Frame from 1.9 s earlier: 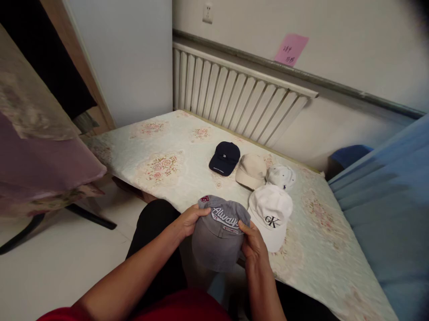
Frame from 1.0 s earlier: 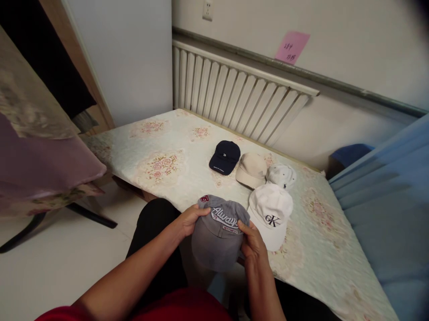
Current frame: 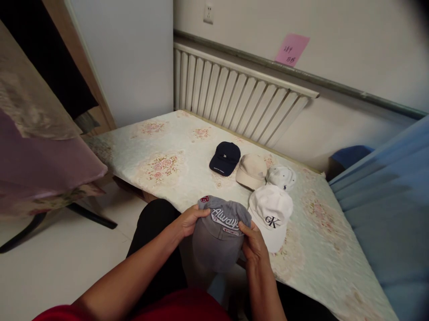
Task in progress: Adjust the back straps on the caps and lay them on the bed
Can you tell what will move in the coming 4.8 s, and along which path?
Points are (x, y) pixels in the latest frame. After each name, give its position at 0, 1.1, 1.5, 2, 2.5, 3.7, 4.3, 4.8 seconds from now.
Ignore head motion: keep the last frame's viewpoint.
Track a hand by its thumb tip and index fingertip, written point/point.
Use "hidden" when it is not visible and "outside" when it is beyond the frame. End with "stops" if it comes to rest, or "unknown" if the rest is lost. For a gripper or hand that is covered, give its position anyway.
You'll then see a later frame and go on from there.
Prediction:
gray Always baseball cap: (221, 233) (220, 235) (219, 232) (217, 222) (217, 202) (222, 194) (233, 193) (237, 188)
left hand: (212, 213)/(219, 208) (212, 224)/(219, 214) (203, 205)/(211, 205) (207, 199)/(212, 199) (221, 196)/(223, 193) (225, 192)/(227, 183) (218, 181)/(230, 175) (234, 179)/(235, 172)
right hand: (239, 223)/(240, 212) (237, 224)/(238, 213) (243, 220)/(243, 210) (239, 220)/(241, 215) (217, 225)/(228, 208) (236, 215)/(236, 197) (243, 220)/(243, 198) (244, 213)/(244, 195)

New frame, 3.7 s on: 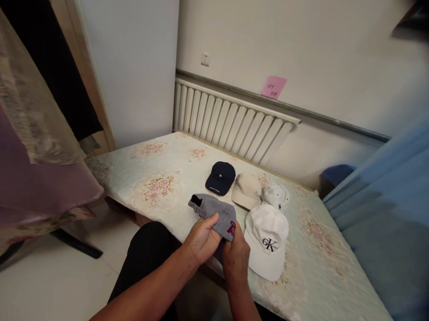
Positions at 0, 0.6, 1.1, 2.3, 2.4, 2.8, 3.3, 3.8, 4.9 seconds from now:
gray Always baseball cap: (218, 216) (228, 215) (232, 209) (236, 216) (237, 218) (236, 218) (236, 219) (227, 210) (221, 221)
left hand: (220, 213)/(223, 205) (213, 204)/(224, 197) (229, 201)/(230, 193) (237, 208)/(237, 196) (238, 209)/(238, 198) (224, 199)/(229, 199) (225, 200)/(227, 197) (220, 192)/(223, 188) (223, 210)/(229, 208)
right hand: (232, 237)/(232, 218) (239, 243)/(239, 220) (240, 235)/(240, 216) (243, 224)/(255, 208) (244, 223)/(254, 206) (251, 228)/(254, 209) (250, 231)/(258, 212) (253, 227)/(256, 211) (245, 236)/(245, 214)

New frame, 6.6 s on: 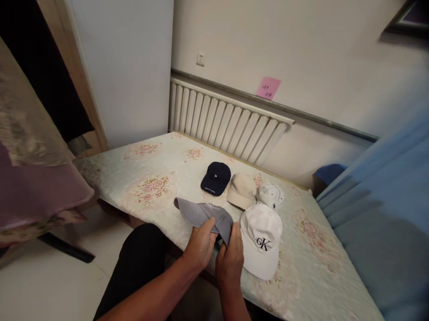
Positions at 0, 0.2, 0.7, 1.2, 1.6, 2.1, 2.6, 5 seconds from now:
gray Always baseball cap: (209, 218) (208, 218) (214, 221) (216, 227) (214, 227) (212, 227) (207, 228) (196, 250)
left hand: (217, 217)/(212, 204) (220, 221)/(223, 214) (222, 242)/(231, 221) (216, 221)/(224, 220) (213, 216)/(223, 216) (217, 220)/(223, 222) (209, 218)/(214, 222) unknown
right hand: (227, 242)/(235, 224) (219, 236)/(228, 220) (234, 244)/(238, 226) (234, 245)/(239, 227) (231, 249)/(240, 224) (225, 251)/(215, 230) (235, 256)/(233, 245) (210, 304)/(215, 267)

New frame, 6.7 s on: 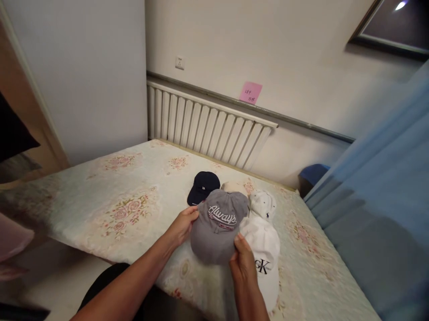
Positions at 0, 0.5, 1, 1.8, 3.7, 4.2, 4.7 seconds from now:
gray Always baseball cap: (219, 226) (210, 233) (212, 237) stops
left hand: (202, 215)/(204, 211) (195, 228)/(197, 225) (194, 235)/(197, 227) (184, 255)/(189, 241) (181, 262)/(189, 248) (184, 256)/(190, 246) (221, 256)/(219, 225)

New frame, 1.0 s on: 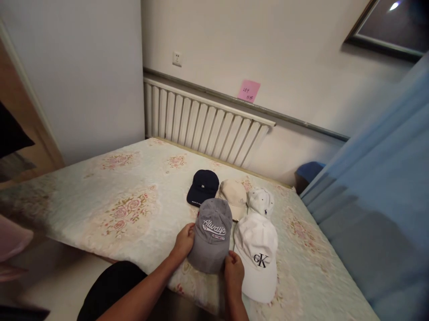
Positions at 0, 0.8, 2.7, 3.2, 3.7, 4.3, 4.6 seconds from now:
left hand: (194, 232)/(197, 225) (185, 252)/(190, 238) (182, 259)/(189, 245) (185, 253)/(191, 244) (222, 252)/(220, 222) unknown

